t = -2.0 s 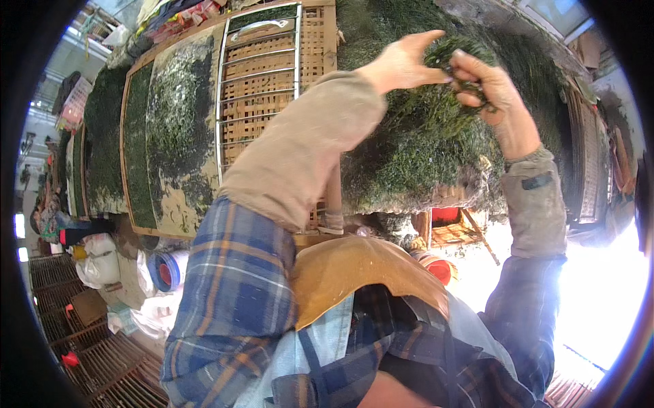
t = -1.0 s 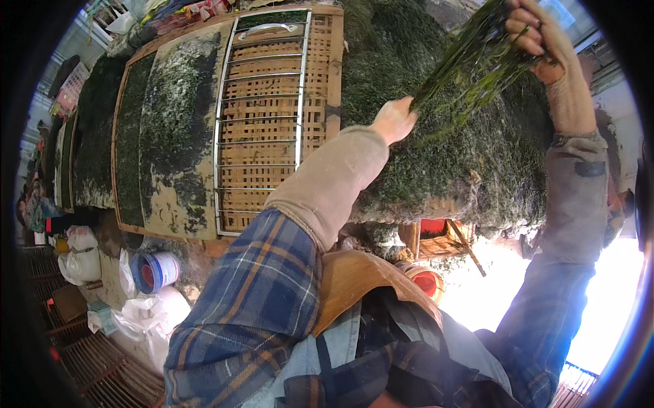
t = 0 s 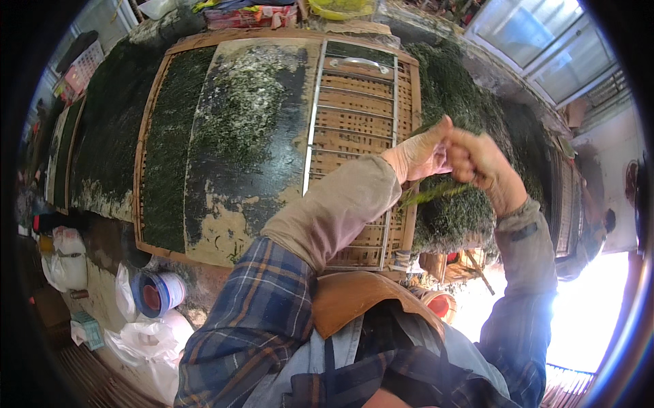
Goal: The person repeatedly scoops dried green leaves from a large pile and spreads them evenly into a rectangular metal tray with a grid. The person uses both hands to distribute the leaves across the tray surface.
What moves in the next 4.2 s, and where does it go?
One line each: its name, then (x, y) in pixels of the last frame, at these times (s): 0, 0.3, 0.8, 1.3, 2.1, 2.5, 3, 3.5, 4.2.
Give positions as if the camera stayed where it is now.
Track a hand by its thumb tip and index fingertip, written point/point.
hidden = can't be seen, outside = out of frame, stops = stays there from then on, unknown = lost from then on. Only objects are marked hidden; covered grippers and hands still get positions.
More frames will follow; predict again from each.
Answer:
first bunch of green seaweed strands: (439, 168) (395, 54) (333, 80) (354, 89) (354, 89) (354, 89) (355, 88) (355, 88) (368, 90)
left hand: (445, 117)/(473, 143) (378, 22)/(380, 18) (293, 61)/(297, 65) (335, 97)/(341, 85) (344, 96)/(329, 71) (347, 92)/(335, 70) (344, 88)/(336, 73) (343, 98)/(347, 88) (323, 86)/(319, 66)
right hand: (448, 130)/(454, 147) (405, 70)/(405, 87) (365, 92)/(367, 94) (382, 97)/(389, 96) (382, 94)/(384, 93) (306, 88)/(299, 78) (274, 58)/(273, 57) (370, 89)/(367, 85) (325, 102)/(325, 84)

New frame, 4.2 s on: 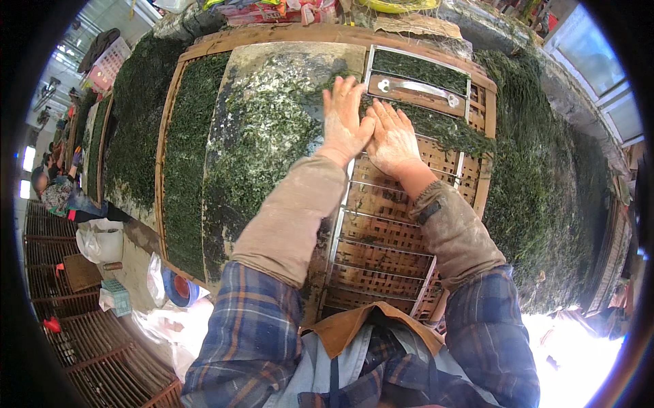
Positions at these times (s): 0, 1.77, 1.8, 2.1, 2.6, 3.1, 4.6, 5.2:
first bunch of green seaweed strands: (429, 124) (431, 125) (431, 125) (406, 120) (413, 120) (406, 118) (401, 115) (397, 118)
left hand: (369, 114)/(363, 85) (390, 130)/(396, 105) (392, 130)/(401, 105) (450, 143)/(453, 135) (438, 149)/(451, 132) (442, 152)/(448, 134) (370, 118)/(364, 88) (353, 111)/(349, 85)
right hand: (372, 134)/(372, 108) (429, 184)/(429, 166) (428, 185)/(430, 167) (426, 189)/(427, 170) (447, 182)/(453, 165) (458, 128)/(457, 119) (416, 116)/(420, 112) (414, 129)/(404, 104)

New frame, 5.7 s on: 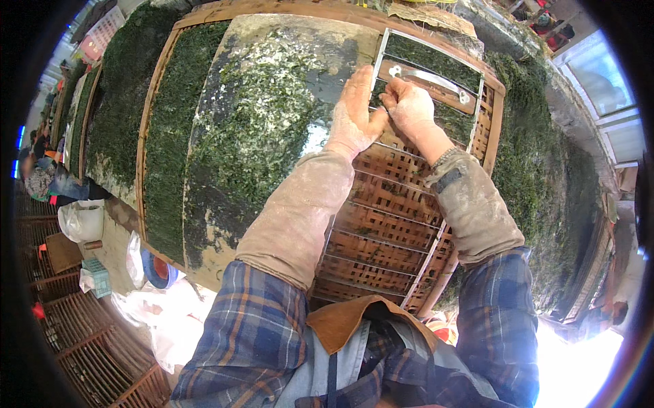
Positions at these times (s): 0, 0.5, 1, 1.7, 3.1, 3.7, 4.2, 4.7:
first bunch of green seaweed strands: (441, 117) (420, 110) (428, 80) stops
wooden press block with metal handle: (429, 85) (429, 85) (429, 85) (429, 85) (416, 100) (422, 107) stops
left hand: (375, 102)/(368, 67) (396, 119)/(394, 79) (396, 117)/(391, 75) (396, 116)/(391, 77) (400, 118)/(395, 79) (252, 203)/(226, 179) (264, 104)/(251, 88) (233, 188)/(214, 152)
right hand: (384, 97)/(389, 94) (439, 132)/(441, 118) (474, 79)/(469, 70) (453, 147)/(456, 124) (408, 100)/(414, 85) (397, 185)/(405, 157) stops

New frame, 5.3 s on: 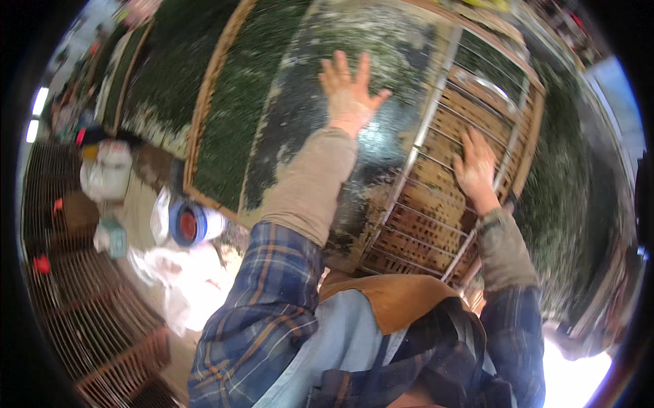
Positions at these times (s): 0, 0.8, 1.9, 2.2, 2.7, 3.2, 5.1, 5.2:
second bunch of green seaweed strands: hidden hidden (534, 212) (541, 204) (604, 200) (628, 239) (633, 219) hidden
left hand: (387, 93)/(362, 55) (482, 236)/(498, 214) (506, 253)/(525, 231) (524, 223)/(530, 209) (614, 193)/(617, 182) unknown
right hand: (456, 156)/(462, 132) (506, 252)/(520, 242) (515, 267)/(529, 262) (515, 268)/(529, 262) (514, 265)/(526, 258) unknown

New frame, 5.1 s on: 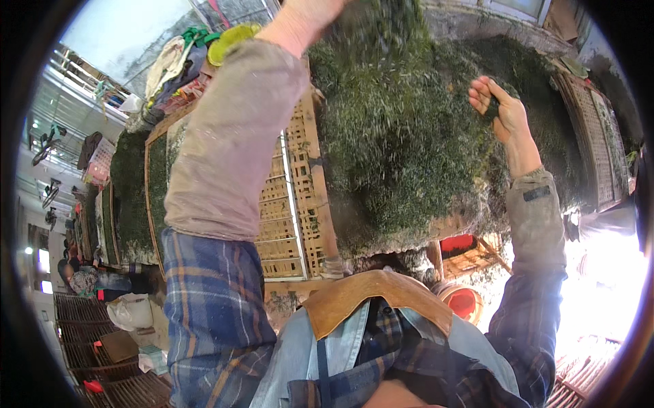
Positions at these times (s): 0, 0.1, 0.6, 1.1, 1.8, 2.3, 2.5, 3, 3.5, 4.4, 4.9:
second bunch of green seaweed strands: (376, 26) (372, 7) (358, 61) (373, 133) (406, 105) (434, 171) (398, 182) (384, 167) (354, 210) (217, 172) (221, 134)
left hand: outside outside (353, 24)/(345, 15) (366, 142)/(357, 107) (410, 145)/(404, 124) (413, 188)/(409, 186) (383, 166)/(382, 164) (261, 226)/(251, 205) unknown
right hand: (493, 78)/(480, 79) (490, 49)/(470, 47) (354, 93)/(344, 100) (372, 107)/(373, 122) (405, 63)/(403, 77) (421, 143)/(416, 153) (409, 160)/(407, 173) (389, 133)/(388, 147) (351, 185)/(349, 201) (208, 178)/(216, 184) (239, 129)/(248, 129)

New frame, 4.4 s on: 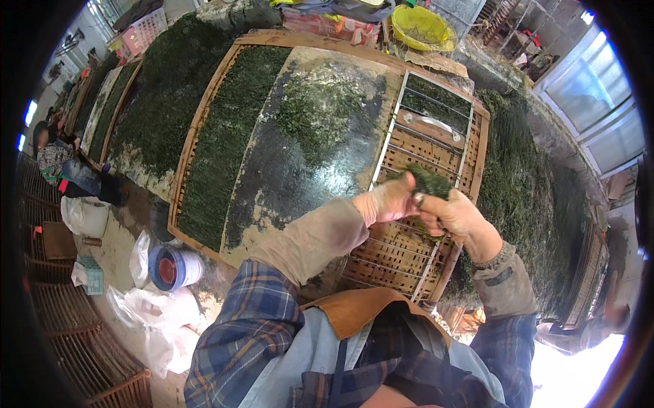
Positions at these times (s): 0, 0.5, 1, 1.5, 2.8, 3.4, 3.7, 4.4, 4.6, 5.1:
second bunch of green seaweed strands: (427, 188) (400, 121) (422, 150) (433, 155) hidden (422, 144) (422, 144) (435, 150) (434, 149) (441, 150)
small handful of green seaweed scraps: hidden hidden hidden hidden (314, 98) (364, 77) (411, 138) hidden hidden hidden
left hand: (422, 176)/(443, 181) (367, 96)/(370, 97) (400, 151)/(406, 139) (398, 155)/(407, 141) (381, 135)/(393, 121) (401, 144)/(400, 124) (387, 141)/(392, 129) (398, 155)/(398, 139) (389, 143)/(391, 130) (375, 144)/(383, 116)
right hand: (420, 191)/(422, 203) (419, 130)/(422, 136) (436, 162)/(444, 164) (472, 170)/(475, 172) (308, 99)/(311, 92) (363, 75)/(364, 70) (410, 137)/(413, 126) (424, 164)/(424, 148) (420, 163)/(420, 145) (400, 150)/(404, 135)

